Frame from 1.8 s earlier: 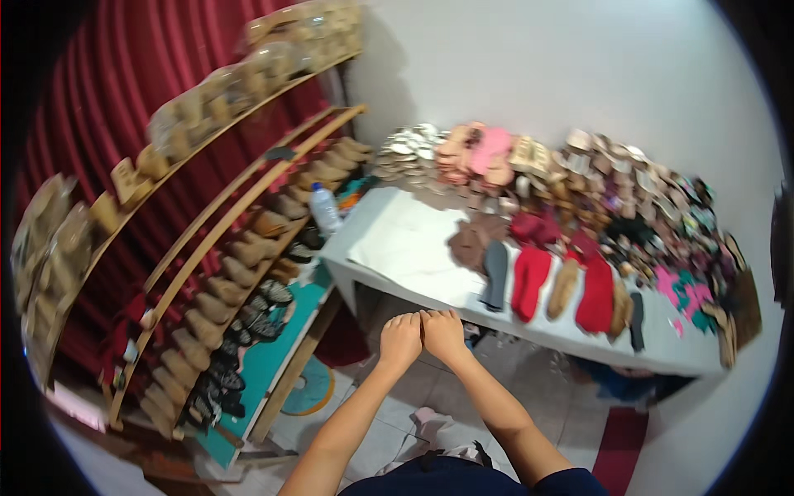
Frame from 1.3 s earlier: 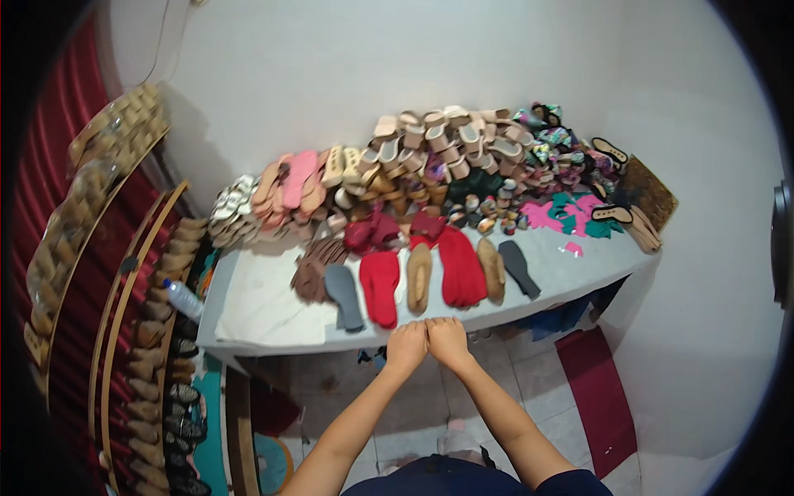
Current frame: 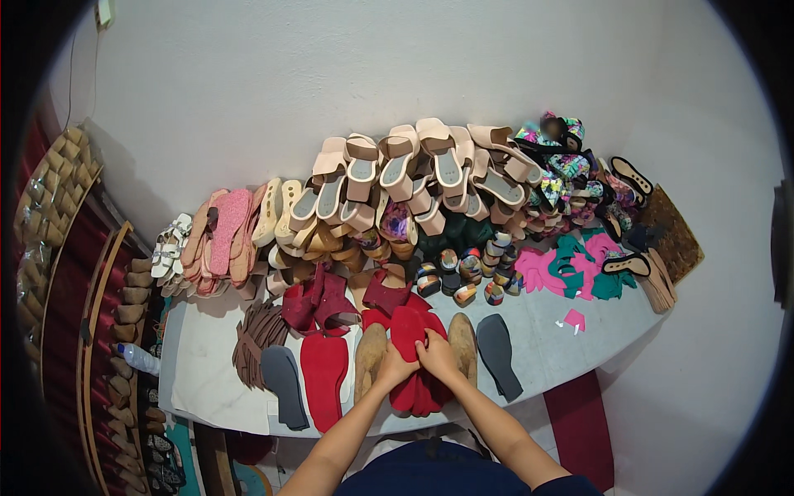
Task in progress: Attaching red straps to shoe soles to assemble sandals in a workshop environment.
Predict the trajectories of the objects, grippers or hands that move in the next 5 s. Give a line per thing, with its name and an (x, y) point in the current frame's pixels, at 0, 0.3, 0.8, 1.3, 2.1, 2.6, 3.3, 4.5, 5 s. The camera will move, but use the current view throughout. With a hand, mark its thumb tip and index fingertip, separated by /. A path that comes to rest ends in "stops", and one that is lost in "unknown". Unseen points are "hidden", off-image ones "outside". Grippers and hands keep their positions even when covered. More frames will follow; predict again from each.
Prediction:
red insole: (407, 348) (410, 341) (412, 346) (413, 346) (404, 321) (404, 333) hidden hidden hidden
wooden shoe last: (463, 347) (463, 347) (460, 358) (464, 350) (428, 344) (428, 347) (396, 353) (415, 359) (425, 362)
dark red patterned strap: (386, 293) (386, 293) (386, 293) (386, 293) (386, 293) (386, 293) (386, 293) (411, 310) (429, 324)
left hand: (422, 357)/(399, 337) (414, 338)/(414, 332) (413, 335)/(421, 332) (407, 335)/(425, 334) (399, 328)/(429, 325) (418, 336)/(433, 337) (381, 337)/(412, 346) (405, 342)/(429, 351) (416, 344)/(433, 351)
right hand: (420, 341)/(427, 330) (428, 327)/(431, 319) (449, 368)/(466, 342) (461, 364)/(473, 335) (430, 372)/(438, 333) (422, 372)/(438, 335) (416, 301)/(417, 296) (421, 296)/(407, 291) (441, 316)/(436, 315)

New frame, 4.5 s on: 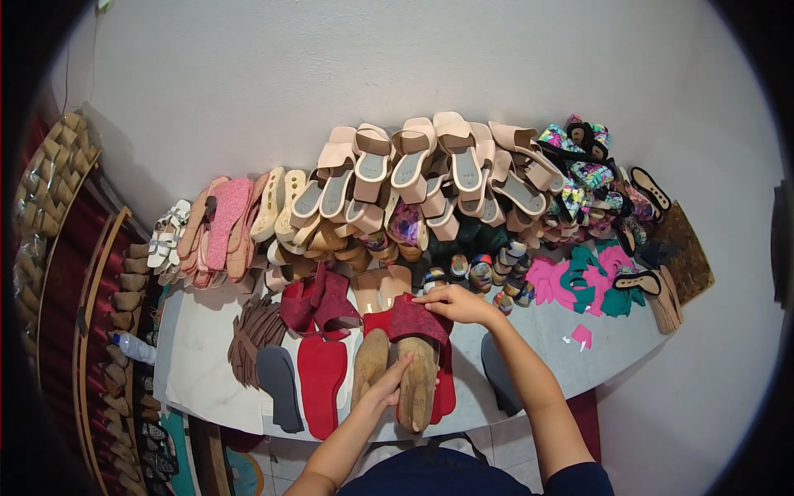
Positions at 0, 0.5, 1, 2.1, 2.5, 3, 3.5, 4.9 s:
wooden shoe last: (417, 370) (427, 374) (438, 381) (426, 380) (425, 380) (431, 382) (439, 389) (428, 389)
dark red patterned strap: (418, 322) (434, 337) (457, 306) (419, 328) (429, 337) (432, 344) (449, 349) (428, 357)
left hand: (408, 352)/(432, 361) (419, 356)/(436, 361) (438, 366)/(445, 362) (430, 367)/(420, 354) (421, 364)/(434, 362) (429, 366)/(448, 372) (424, 367)/(460, 381) (418, 376)/(447, 385)
right hand: (429, 308)/(415, 301) (448, 330)/(443, 327) (457, 314)/(456, 307) (425, 338)/(424, 308) (461, 337)/(441, 321) (468, 340)/(446, 329) (463, 304)/(443, 311) (459, 341)/(454, 338)

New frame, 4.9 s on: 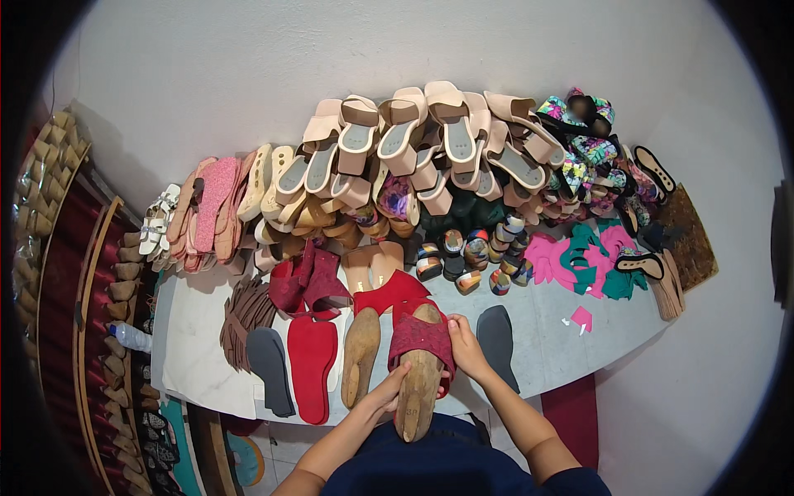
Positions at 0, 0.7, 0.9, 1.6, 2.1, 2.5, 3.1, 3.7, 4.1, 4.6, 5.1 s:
dark red patterned strap: (421, 339) (418, 341) (423, 340) (425, 339) (427, 336) (429, 334) (428, 334) (428, 337) (425, 337) (431, 338) (445, 340)
right hand: (453, 322)/(448, 319) (457, 324)/(450, 323) (464, 318)/(454, 317) (467, 318)/(449, 304) (468, 320)/(453, 322) (475, 318)/(455, 316) (471, 317)/(448, 324) (471, 332)/(457, 341) (468, 319)/(457, 332) (452, 311)/(452, 334) (471, 324)/(466, 331)

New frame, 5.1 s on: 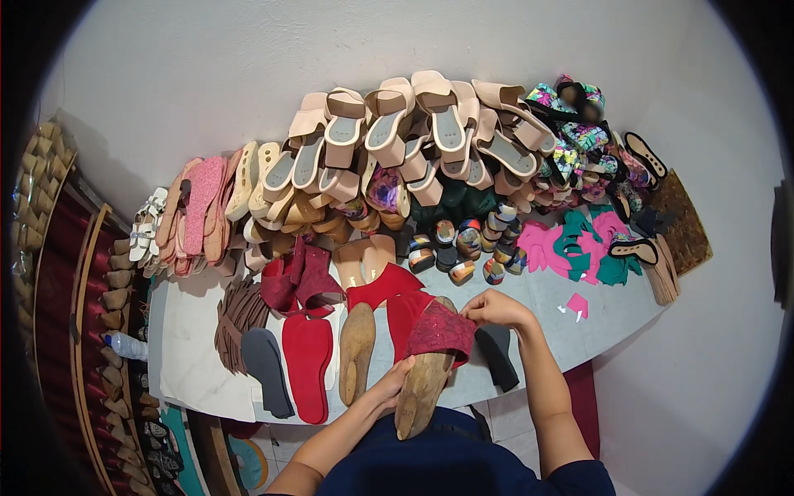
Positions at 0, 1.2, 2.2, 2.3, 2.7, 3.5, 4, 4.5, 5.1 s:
dark red patterned strap: (440, 332) (431, 332) (442, 343) (441, 343) (449, 338) (456, 347) (449, 324) (439, 320) (448, 337)
left hand: (412, 352)/(439, 360) (416, 347)/(439, 358) (425, 357)/(441, 368) (426, 357)/(441, 368) (425, 359)/(435, 354) (424, 363)/(422, 353) (417, 335)/(429, 335) (422, 351)/(426, 332) (437, 370)/(417, 324)
right hand: (467, 315)/(462, 322) (440, 315)/(447, 305) (406, 325)/(412, 312) (406, 328)/(409, 316) (415, 329)/(418, 329) (406, 352)/(423, 341) (385, 321)/(419, 312) (401, 296)/(421, 291) (414, 325)/(427, 316)

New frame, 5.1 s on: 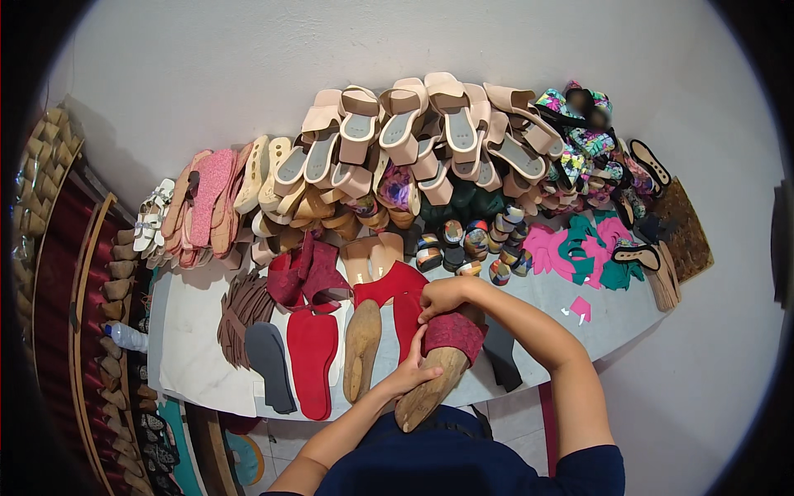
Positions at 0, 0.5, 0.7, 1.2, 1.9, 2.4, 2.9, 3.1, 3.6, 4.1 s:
wooden shoe last: (440, 367) (438, 370) (439, 369) (428, 370) (434, 373) (435, 375) (403, 339) (407, 321) (419, 319) (422, 322)
dark red patterned strap: (454, 335) (451, 340) (454, 342) (442, 343) (453, 347) (463, 354) (398, 304) (400, 282) (406, 285) (406, 286)
left hand: (443, 368)/(423, 322) (437, 367)/(431, 337) (435, 366)/(429, 337) (414, 357)/(419, 344) (432, 363)/(435, 352) (434, 364)/(438, 353) (394, 336)/(400, 323) (379, 316)/(398, 304) (377, 303)/(393, 293) (381, 304)/(395, 291)
right hand: (421, 323)/(434, 314) (418, 331)/(433, 316) (416, 328)/(441, 311) (408, 334)/(422, 323) (408, 334)/(421, 320) (413, 341)/(439, 338) (422, 350)/(443, 306) (416, 355)/(428, 309) (438, 367)/(433, 307) (441, 370)/(431, 311)

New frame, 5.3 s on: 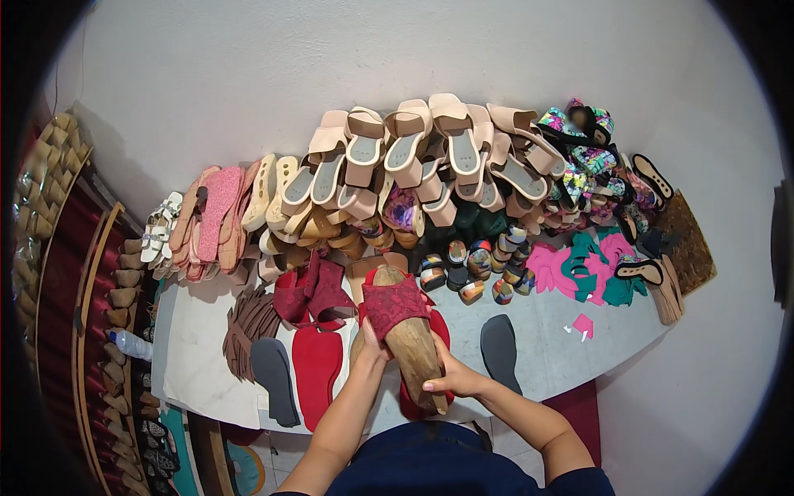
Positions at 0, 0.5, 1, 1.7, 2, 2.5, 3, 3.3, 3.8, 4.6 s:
red insole: hidden hidden hidden (397, 374) (357, 331) (401, 361) (435, 363) (461, 353) (478, 308) (482, 339)
wooden shoe last: (408, 339) (412, 339) (408, 339) (394, 341) (418, 363) (465, 349) (468, 330) hidden hidden hidden
dark red patterned strap: (395, 305) (398, 307) (394, 305) (372, 311) (329, 294) (386, 326) (427, 329) (457, 319) (465, 323) (455, 321)
left hand: (373, 294)/(412, 289) (363, 291)/(412, 286) (358, 298)/(410, 291) (341, 304)/(385, 297) (303, 294)/(344, 282) (348, 309)/(405, 303) (389, 314)/(440, 308) (422, 306)/(440, 299) (481, 330)/(486, 321) (467, 333)/(473, 325)
right hand: (422, 387)/(424, 327) (424, 387)/(425, 330) (413, 376)/(421, 330) (410, 384)/(418, 344) (442, 392)/(442, 362) (465, 376)/(482, 355) (452, 355)/(455, 333) (479, 333)/(475, 322) (488, 341)/(489, 325) (508, 330)/(512, 318)

